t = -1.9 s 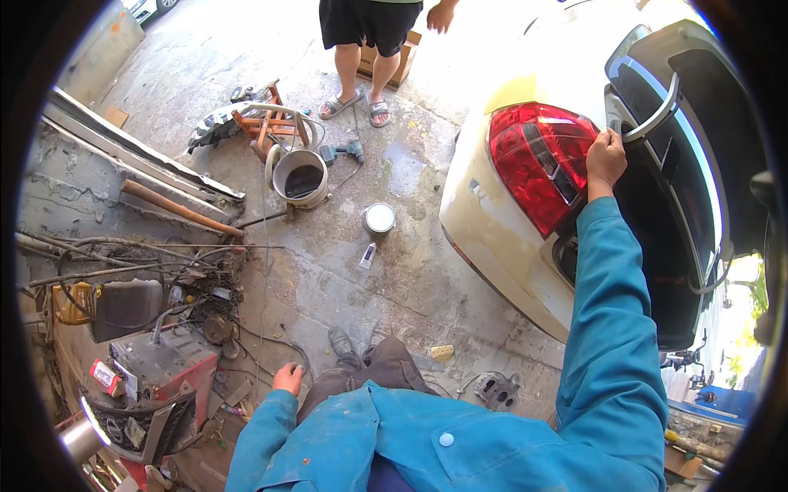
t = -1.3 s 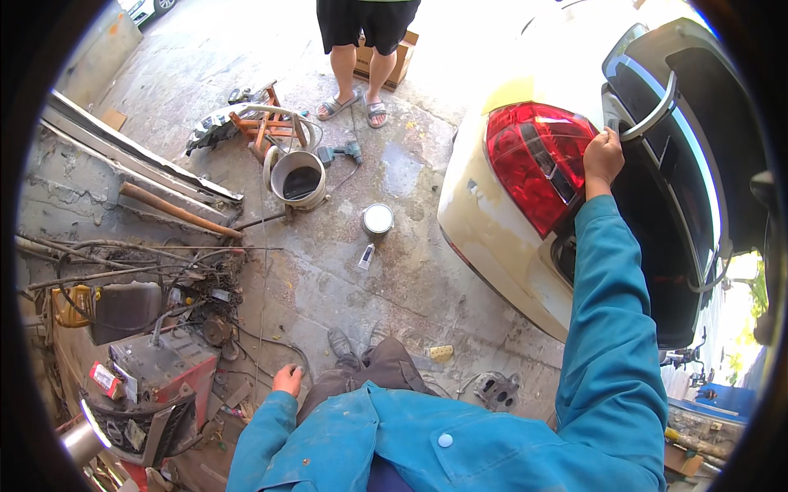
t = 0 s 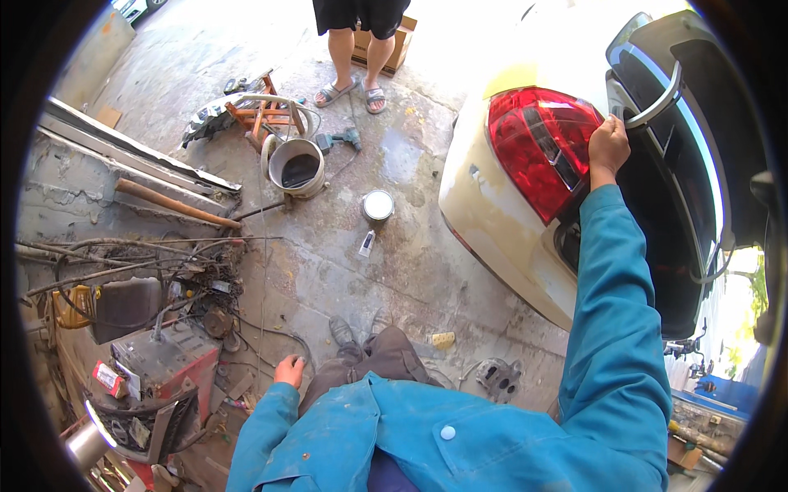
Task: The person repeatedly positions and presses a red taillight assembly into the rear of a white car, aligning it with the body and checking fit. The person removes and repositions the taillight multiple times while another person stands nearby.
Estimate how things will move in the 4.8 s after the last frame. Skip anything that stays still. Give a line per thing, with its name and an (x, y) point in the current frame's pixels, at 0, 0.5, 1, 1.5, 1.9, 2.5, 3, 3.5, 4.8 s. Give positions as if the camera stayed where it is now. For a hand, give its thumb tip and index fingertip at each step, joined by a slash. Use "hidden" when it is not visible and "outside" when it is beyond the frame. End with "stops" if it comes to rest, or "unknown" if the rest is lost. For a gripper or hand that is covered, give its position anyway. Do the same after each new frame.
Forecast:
glossy dark red taillight: (542, 145) (542, 146) (542, 146) (540, 144) (549, 142) (554, 132) (555, 114) (545, 106) (555, 143)
right hand: (612, 117)/(609, 112) (612, 116)/(608, 113) (612, 115)/(608, 114) (608, 114)/(603, 114) (605, 116)/(600, 116) (599, 117)/(595, 116) (626, 211)/(615, 205) (628, 205)/(626, 206) (606, 375)/(607, 359)

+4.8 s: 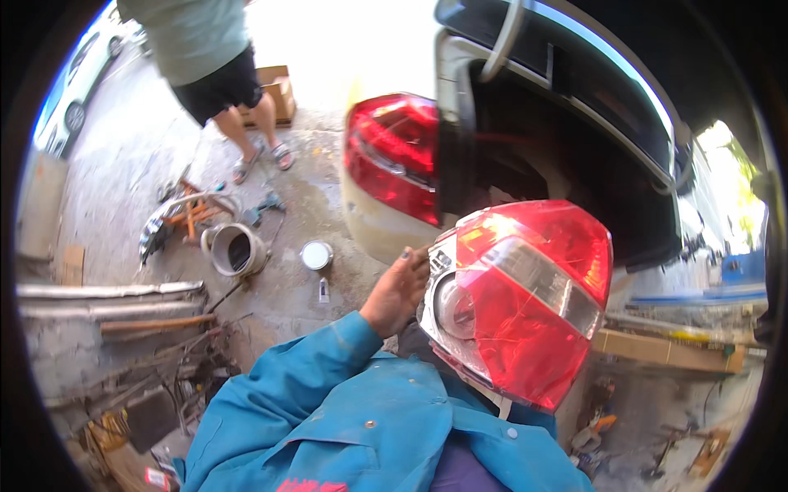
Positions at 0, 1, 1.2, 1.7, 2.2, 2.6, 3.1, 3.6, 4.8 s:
faded red taillight: (523, 295) (353, 300) (339, 302) (334, 279) (346, 283) (354, 282) (351, 286) (348, 288) (360, 306)
left hand: (409, 249)/(442, 247) (269, 297)/(270, 268) (244, 300)/(261, 272) (238, 276)/(260, 251) (276, 283)/(280, 262) (270, 279)/(290, 264) (262, 281)/(286, 264) (266, 282)/(287, 266) (286, 292)/(296, 268)
right hand: (568, 356)/(565, 336) (427, 314)/(410, 313) (410, 313)/(396, 307) (423, 273)/(394, 271) (410, 291)/(403, 276) (420, 289)/(413, 273) (420, 292)/(412, 276) (415, 295)/(407, 279) (411, 322)/(416, 301)

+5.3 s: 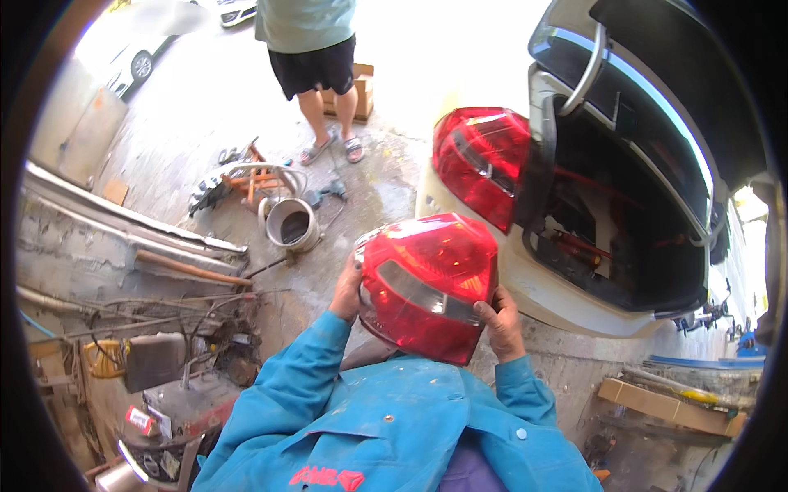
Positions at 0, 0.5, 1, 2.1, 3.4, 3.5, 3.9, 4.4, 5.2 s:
glossy dark red taillight: (483, 160) (483, 160) (483, 160) (483, 160) (475, 147) (475, 148) (464, 165) (587, 153) (656, 236)
faded red taillight: (427, 287) (451, 283) (582, 288) (572, 206) hidden hidden hidden hidden (563, 203)
left hand: (357, 262)/(364, 245) (373, 256)/(392, 248) (457, 252)/(459, 229) (437, 276)/(425, 264) (428, 131)/(440, 138) (428, 131)/(438, 137) (422, 150)/(426, 151) (479, 165)/(480, 167) (559, 238)/(559, 222)
right hand: (472, 304)/(476, 293) (495, 311)/(509, 292) (617, 324)/(616, 310) (567, 233)/(578, 215) (477, 187)/(519, 151) (493, 181)/(542, 156) (473, 201)/(507, 188) (635, 317)/(616, 290) (678, 255)/(669, 265)

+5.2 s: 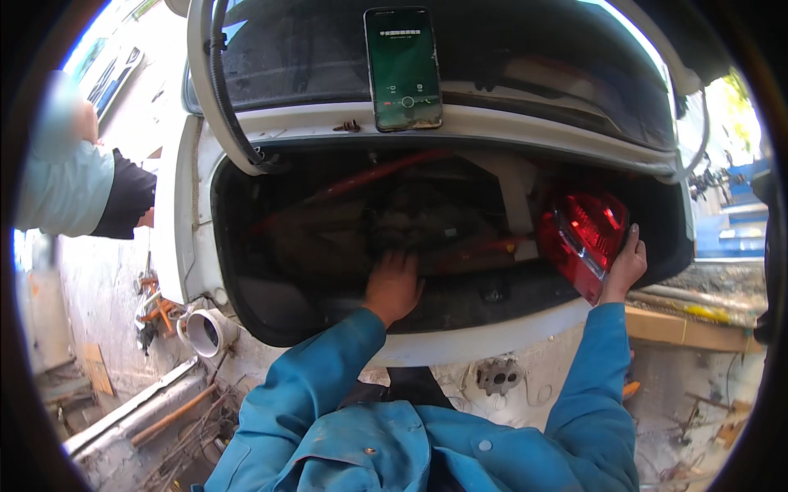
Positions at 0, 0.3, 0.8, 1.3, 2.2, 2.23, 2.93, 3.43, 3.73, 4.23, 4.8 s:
glossy dark red taillight: (584, 240) (569, 213) (567, 205) (552, 214) hidden hidden hidden hidden hidden hidden hidden
faded red taillight: (412, 224) (414, 225) (432, 216) (475, 301) (229, 342) (227, 337) (231, 302) (244, 293) (247, 297) stops
left hand: (420, 282)/(414, 258) (410, 268)/(412, 259) (446, 258)/(447, 249) (499, 366)/(498, 347) (290, 385)/(287, 374) (288, 381)/(284, 371) (281, 375)/(283, 353) (232, 334)/(170, 276) stops
right hand: (636, 226)/(622, 240) (617, 190)/(608, 194) (609, 186)/(609, 177) (567, 320)/(554, 296) (336, 366)/(303, 347) (335, 361)/(301, 344) (334, 335)/(298, 315) (337, 332)/(293, 318) (336, 325)/(292, 329) (342, 326)/(307, 328) (342, 325)/(314, 332)

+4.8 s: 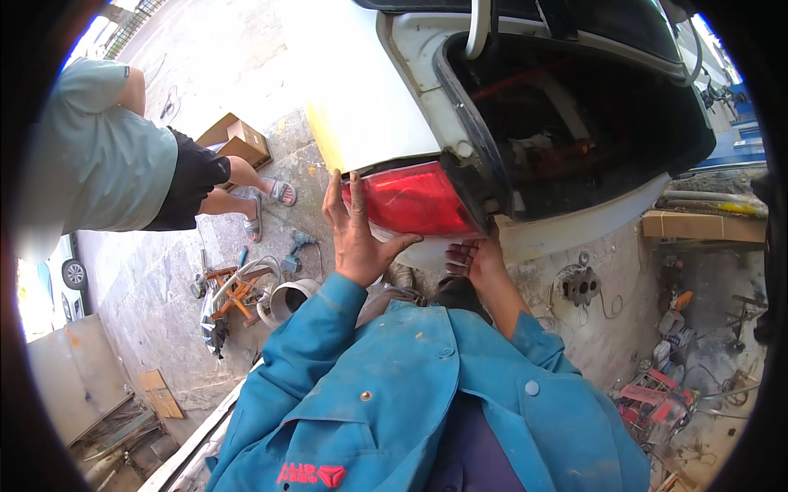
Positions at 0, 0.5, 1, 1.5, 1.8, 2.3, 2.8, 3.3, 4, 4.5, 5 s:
faded red taillight: (416, 203) (411, 195) (416, 198) (417, 201) (414, 201) (407, 202) (399, 192) (403, 195) (413, 205) (413, 203) (413, 196)
left hand: (416, 237)/(354, 172) (349, 187)/(333, 168) (357, 187)/(335, 172) (358, 185)/(339, 167) (353, 187)/(341, 169) (339, 189)/(339, 173) (325, 180)/(330, 167) (342, 180)/(331, 166) (351, 193)/(339, 174) (352, 201)/(353, 179) (351, 198)/(351, 174)
right hand: (492, 221)/(460, 240) (494, 218)/(462, 237) (484, 234)/(479, 238) (455, 240)/(489, 209) (452, 242)/(486, 212) (451, 244)/(483, 214) (443, 237)/(479, 207) (446, 236)/(479, 206) (450, 242)/(482, 212) (456, 241)/(483, 208) (460, 239)/(487, 207)

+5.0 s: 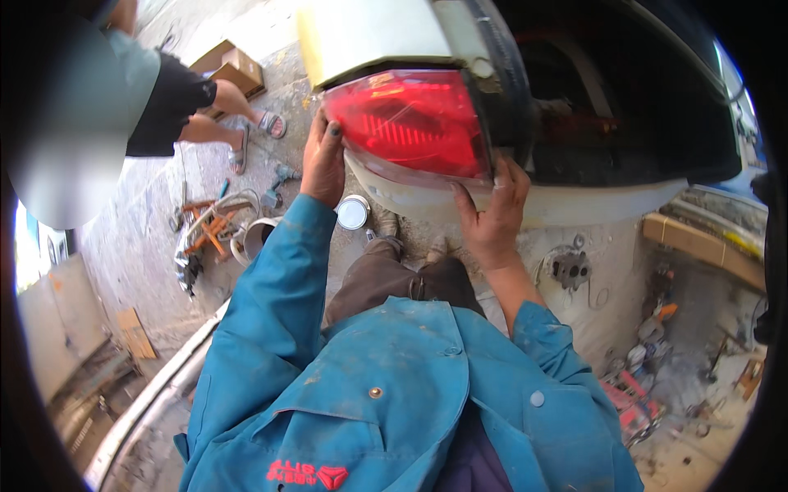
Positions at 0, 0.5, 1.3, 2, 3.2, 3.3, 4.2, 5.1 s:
faded red taillight: (406, 127) (422, 131) (399, 133) (391, 132) (402, 140) (406, 137) (408, 136) (422, 129)
left hand: (331, 121)/(337, 98) (347, 131)/(339, 98) (338, 131)/(325, 106) (390, 158)/(312, 111) (345, 134)/(330, 105) (349, 130)/(335, 101) (356, 131)/(329, 109) (364, 129)/(333, 100)
right hand: (456, 186)/(496, 152) (471, 189)/(504, 160) (459, 187)/(489, 155) (605, 9)/(625, 2) (459, 200)/(490, 164) (459, 194)/(492, 161) (468, 184)/(495, 155) (478, 190)/(498, 158)

